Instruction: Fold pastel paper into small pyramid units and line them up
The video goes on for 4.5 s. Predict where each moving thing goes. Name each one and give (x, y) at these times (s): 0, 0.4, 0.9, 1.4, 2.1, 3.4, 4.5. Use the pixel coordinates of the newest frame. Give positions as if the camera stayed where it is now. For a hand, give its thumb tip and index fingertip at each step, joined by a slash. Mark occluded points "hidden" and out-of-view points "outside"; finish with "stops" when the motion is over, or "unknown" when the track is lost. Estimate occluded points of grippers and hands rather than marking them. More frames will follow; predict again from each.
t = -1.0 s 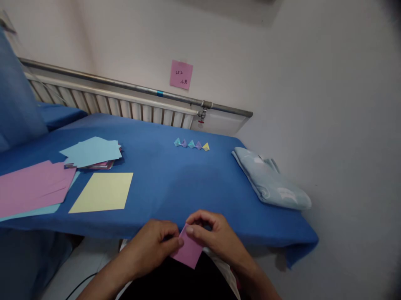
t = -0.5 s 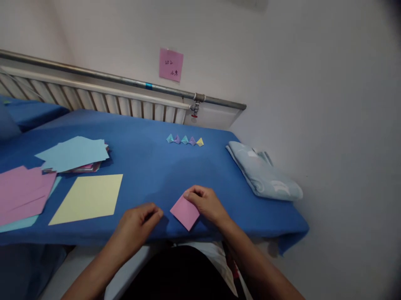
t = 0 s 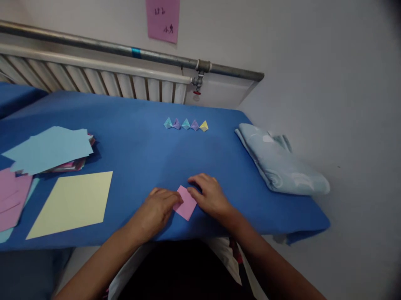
left hand: (175, 201)/(185, 203) (178, 214)/(186, 201) (184, 216)/(186, 198) (183, 211)/(186, 197) (174, 203)/(175, 200) (172, 200)/(173, 201) (172, 197)/(175, 195)
right hand: (190, 189)/(187, 185) (197, 209)/(190, 200) (198, 208)/(192, 199) (198, 205)/(192, 200) (197, 197)/(194, 199) (199, 193)/(196, 197) (198, 192)/(199, 197)

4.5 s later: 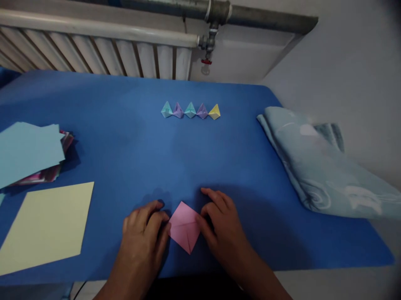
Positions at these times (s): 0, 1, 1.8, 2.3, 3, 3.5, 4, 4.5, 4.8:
left hand: (167, 222)/(171, 218) (158, 247)/(178, 230) (173, 248)/(185, 232) (174, 241)/(183, 230) (173, 234)/(179, 228) (172, 230)/(177, 227) (171, 224)/(171, 226) (171, 220)/(170, 224) (171, 220)/(168, 225)
right hand: (202, 213)/(203, 221) (191, 222)/(182, 222) (194, 243)/(179, 230) (201, 239)/(184, 231) (195, 229)/(188, 231) (191, 224)/(188, 235) (190, 222)/(185, 227) (191, 220)/(185, 226) (191, 221)/(181, 219)

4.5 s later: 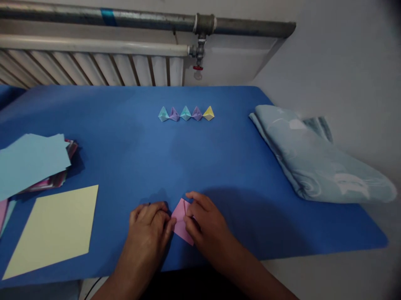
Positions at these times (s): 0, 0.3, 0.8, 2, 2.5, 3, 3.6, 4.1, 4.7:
small folded pink paper: (184, 222) (183, 221) (182, 222) (189, 226) (180, 216) (176, 219) (178, 235) (178, 232) (178, 222)
left hand: (172, 216)/(171, 220) (171, 215)/(170, 221) (165, 219)/(163, 214) (180, 209)/(189, 211) (177, 217)/(177, 217) (179, 227)/(176, 213) (168, 240)/(176, 232) (163, 242)/(171, 237) (163, 234)/(165, 231)
right hand: (190, 214)/(185, 220) (191, 215)/(181, 214) (189, 215)/(178, 204) (225, 221)/(217, 209) (224, 228)/(217, 214) (185, 226)/(180, 216) (190, 237)/(181, 233) (195, 235)/(189, 233) (195, 228)/(190, 228)

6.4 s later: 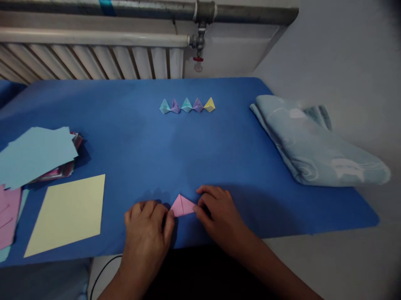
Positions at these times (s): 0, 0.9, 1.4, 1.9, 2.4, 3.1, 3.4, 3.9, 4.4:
small folded pink paper: (182, 207) (182, 207) (183, 205) (185, 205) (183, 206) (172, 212) (174, 212) (176, 209) (183, 206)
left hand: (171, 211)/(168, 216) (170, 210)/(165, 214) (171, 217)/(181, 209) (175, 220)/(182, 211) (171, 216)/(182, 210) (157, 216)/(162, 211) (162, 232)/(174, 219) (164, 234)/(172, 220) (178, 229)/(182, 221)
right hand: (198, 204)/(198, 210) (198, 203)/(198, 210) (197, 203)/(200, 209) (189, 210)/(192, 205) (199, 204)/(193, 202) (183, 211)/(175, 213) (182, 211)/(175, 214) (184, 210)/(177, 210) (191, 208)/(186, 205)

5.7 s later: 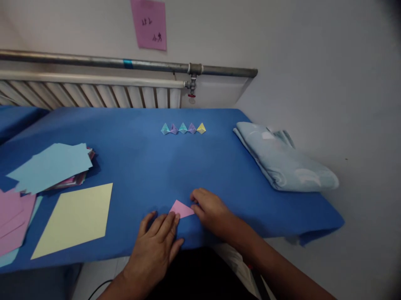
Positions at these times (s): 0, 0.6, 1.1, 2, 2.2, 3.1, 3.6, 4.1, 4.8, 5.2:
small folded pink paper: (182, 210) (174, 216) (176, 218) (164, 243) (163, 246) (161, 268) (161, 270) (165, 258) (166, 243) (168, 245)
left hand: (181, 232)/(182, 214) (150, 255)/(157, 236) (146, 239)/(148, 223) (154, 242)/(162, 229) (152, 239)/(159, 232) (160, 247)/(165, 231) (161, 246)/(167, 227) (161, 242)/(168, 226) (164, 229)/(168, 236) (165, 232)/(168, 241)
right hand: (191, 205)/(187, 204) (183, 214)/(181, 212) (180, 217)/(185, 207) (170, 243)/(170, 229) (169, 240)/(167, 229) (162, 256)/(162, 251) (162, 258)/(162, 253) (168, 249)/(158, 249) (168, 238)/(167, 236) (173, 232)/(169, 235)

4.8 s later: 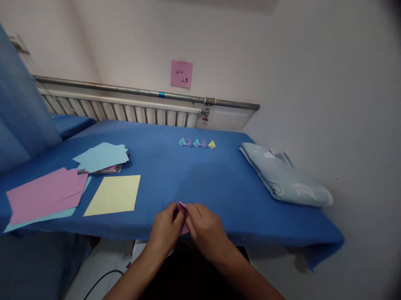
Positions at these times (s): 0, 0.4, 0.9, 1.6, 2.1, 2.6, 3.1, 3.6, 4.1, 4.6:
small folded pink paper: (184, 218) (184, 221) (191, 212) (186, 203) (187, 197) (187, 196) (188, 199) (191, 198) (187, 198) (183, 198)
left hand: (182, 209)/(184, 216) (183, 210)/(185, 219) (186, 217)/(187, 219) (189, 205)/(187, 208) (185, 198)/(185, 199) (184, 198)/(185, 196) (184, 199)/(187, 198) (183, 200)/(191, 197) (183, 198)/(184, 197) (185, 198)/(178, 199)
right hand: (187, 211)/(184, 214) (189, 212)/(185, 214) (193, 202)/(189, 208) (191, 206)/(183, 204) (193, 200)/(188, 200) (194, 198)/(187, 194) (196, 199)/(187, 195) (198, 195)/(189, 193) (196, 197)/(188, 195) (194, 203)/(187, 201)

